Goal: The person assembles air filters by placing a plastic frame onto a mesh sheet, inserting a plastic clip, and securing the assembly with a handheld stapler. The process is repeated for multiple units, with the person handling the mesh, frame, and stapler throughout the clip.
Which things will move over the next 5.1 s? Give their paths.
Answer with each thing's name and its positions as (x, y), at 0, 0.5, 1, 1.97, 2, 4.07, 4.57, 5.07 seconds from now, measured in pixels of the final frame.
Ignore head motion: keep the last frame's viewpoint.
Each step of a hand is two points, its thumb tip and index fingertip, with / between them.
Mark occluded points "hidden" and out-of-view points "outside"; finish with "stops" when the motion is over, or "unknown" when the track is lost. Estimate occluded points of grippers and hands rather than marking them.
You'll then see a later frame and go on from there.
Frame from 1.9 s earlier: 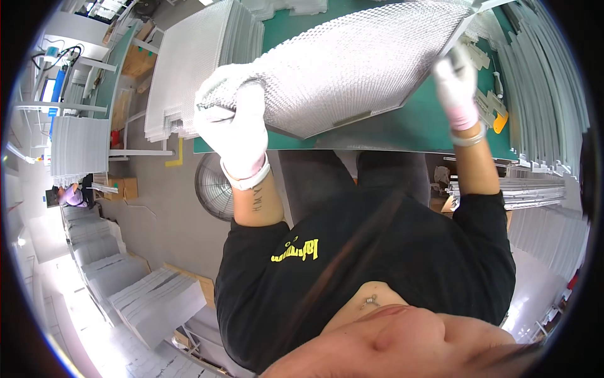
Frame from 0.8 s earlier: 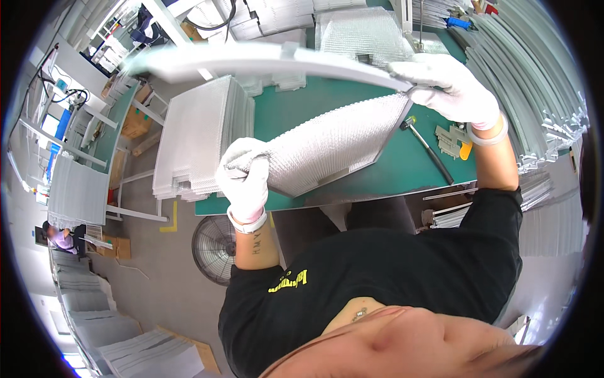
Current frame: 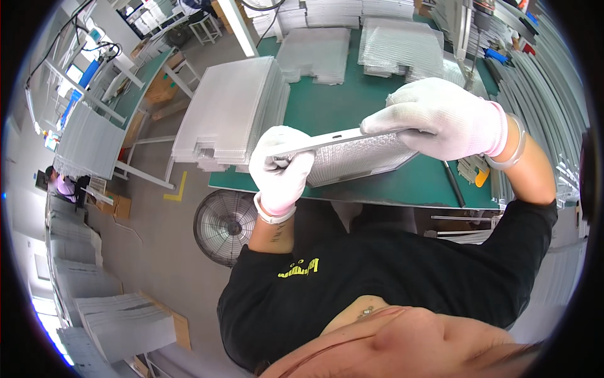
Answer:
silver mesh filter panel: (354, 159) (345, 153) (346, 145) (365, 113) (372, 109) (353, 114) stops
aluminium frame strip: (335, 138) (311, 122) (315, 111) (379, 72) (391, 71) (356, 83) stops
small hammer with black handle: (452, 181) (452, 181) (452, 181) (452, 181) (445, 158) (448, 169) stops
left hand: (314, 149)/(306, 142) (318, 134)/(264, 118) (299, 124)/(279, 113) (309, 87)/(309, 58) (333, 80)/(342, 49) (445, 124)/(432, 124) (442, 130)/(433, 126) (442, 128)/(440, 125)
right hand: (406, 135)/(381, 128) (385, 126)/(347, 111) (380, 115)/(339, 100) (447, 157)/(450, 142) (447, 169)/(451, 156) unknown

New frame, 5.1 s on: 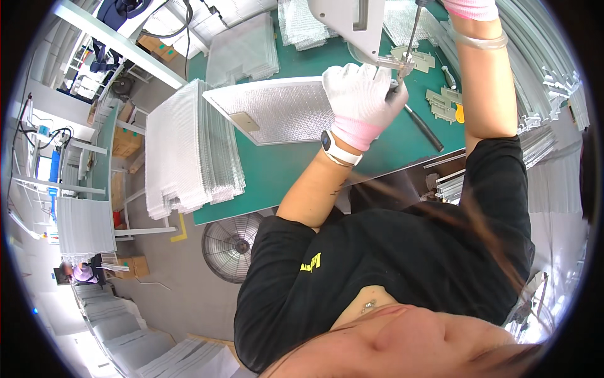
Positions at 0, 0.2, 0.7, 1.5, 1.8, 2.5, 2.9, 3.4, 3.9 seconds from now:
silver mesh filter panel: (288, 112) (287, 112) (290, 109) (266, 133) (269, 125) (307, 163) (361, 188) (397, 192) (405, 197)
aluminium frame strip: (278, 81) (278, 81) (283, 79) (276, 121) (274, 138) (338, 128) (360, 152) (393, 180) (405, 187)
cordless drill with gray screw feeder: hidden (354, 24) (343, 25) (299, 50) (315, 55) (337, 61) (338, 59) (330, 106) (324, 124)
left hand: (392, 82)/(389, 80) (392, 81)/(390, 77) (393, 82)/(391, 77) (394, 96)/(387, 95) (394, 99)/(389, 100) (322, 235)/(322, 232) (334, 165)/(329, 159) (370, 188)/(367, 168) (383, 193)/(381, 170)

